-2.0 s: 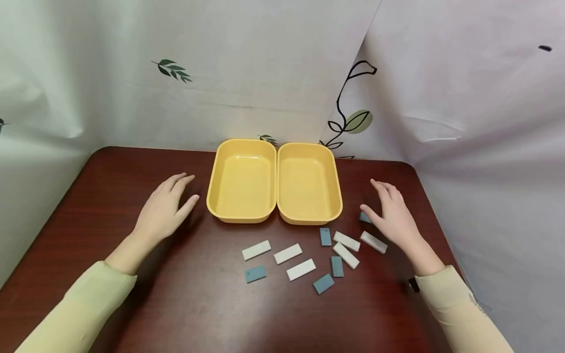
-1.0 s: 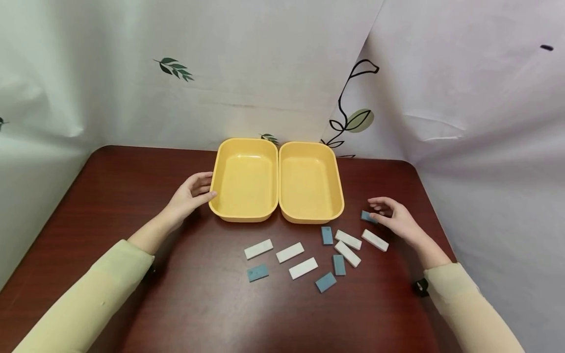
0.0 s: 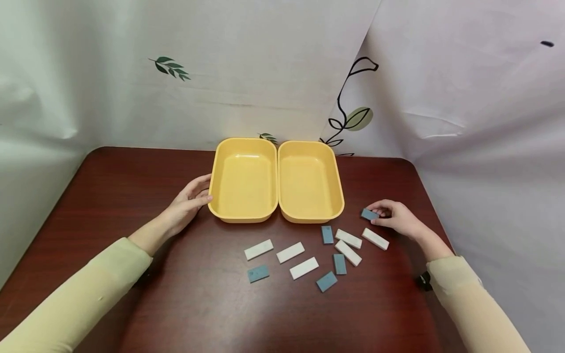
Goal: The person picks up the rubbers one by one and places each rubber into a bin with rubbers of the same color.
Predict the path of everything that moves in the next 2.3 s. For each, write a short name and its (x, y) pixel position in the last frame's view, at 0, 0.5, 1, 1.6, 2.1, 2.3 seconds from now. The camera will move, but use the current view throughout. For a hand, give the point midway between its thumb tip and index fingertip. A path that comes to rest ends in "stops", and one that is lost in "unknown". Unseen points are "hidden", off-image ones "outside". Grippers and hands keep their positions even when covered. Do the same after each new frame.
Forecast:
blue rectangular eraser: (370, 215) (369, 216) (368, 208) (363, 181) (345, 160) (333, 155)
right hand: (368, 216) (369, 217) (368, 208) (364, 180) (344, 159) (332, 153)

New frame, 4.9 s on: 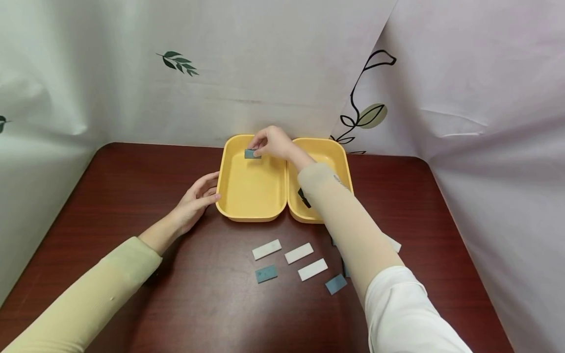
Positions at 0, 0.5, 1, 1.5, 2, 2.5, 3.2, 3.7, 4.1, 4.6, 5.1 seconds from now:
right hand: (246, 151) (247, 156) (248, 159) (249, 161) (250, 160) (250, 161) (250, 160) (248, 154) (248, 143) (257, 143) (268, 165)

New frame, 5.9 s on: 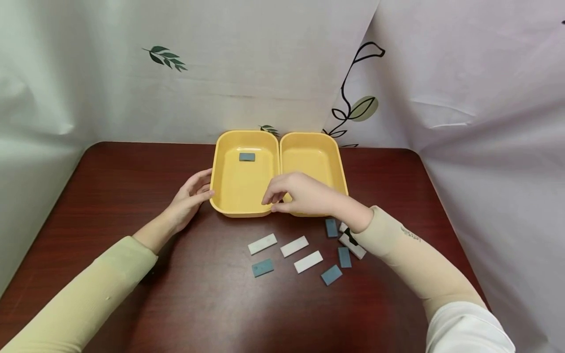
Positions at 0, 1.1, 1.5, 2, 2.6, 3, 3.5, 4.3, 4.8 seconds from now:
blue rectangular eraser: (262, 268) (262, 268) (262, 268) (263, 267) (263, 268) (262, 268) (262, 271) (257, 254) (251, 225)
right hand: (264, 208) (259, 258) (259, 265) (259, 271) (257, 272) (259, 274) (258, 275) (252, 258) (248, 226)

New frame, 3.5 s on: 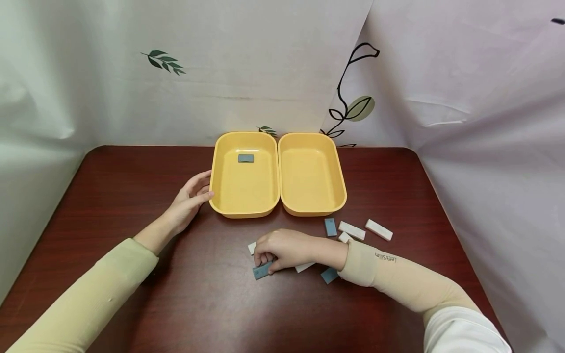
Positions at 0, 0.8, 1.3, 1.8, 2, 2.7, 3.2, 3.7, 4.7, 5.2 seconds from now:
blue rectangular eraser: (262, 271) (256, 254) (250, 225) (252, 196) (252, 187) (247, 158) (247, 147) (247, 154) (247, 163) (247, 166)
right hand: (258, 275) (251, 257) (247, 226) (250, 197) (250, 187) (243, 157) (242, 145) (243, 151) (243, 160) (240, 163)

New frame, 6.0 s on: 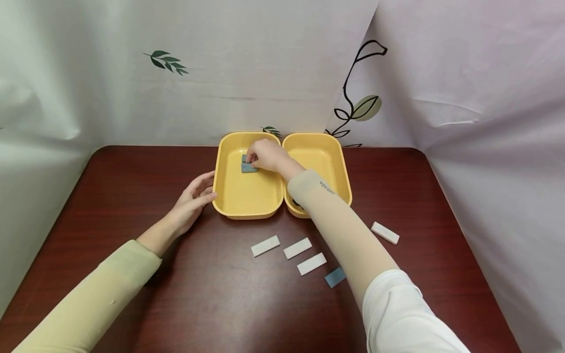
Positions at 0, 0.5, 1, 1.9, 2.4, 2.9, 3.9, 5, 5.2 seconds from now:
right hand: (243, 163) (244, 164) (244, 167) (243, 168) (243, 168) (241, 156) (258, 157) (287, 208) (296, 220)

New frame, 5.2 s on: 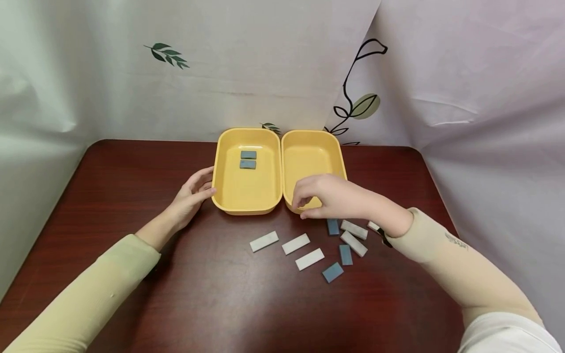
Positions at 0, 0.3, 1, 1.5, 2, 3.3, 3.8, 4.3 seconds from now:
right hand: (295, 216) (304, 229) (315, 258) (323, 270) (327, 276) (330, 279) (331, 278) (330, 273)

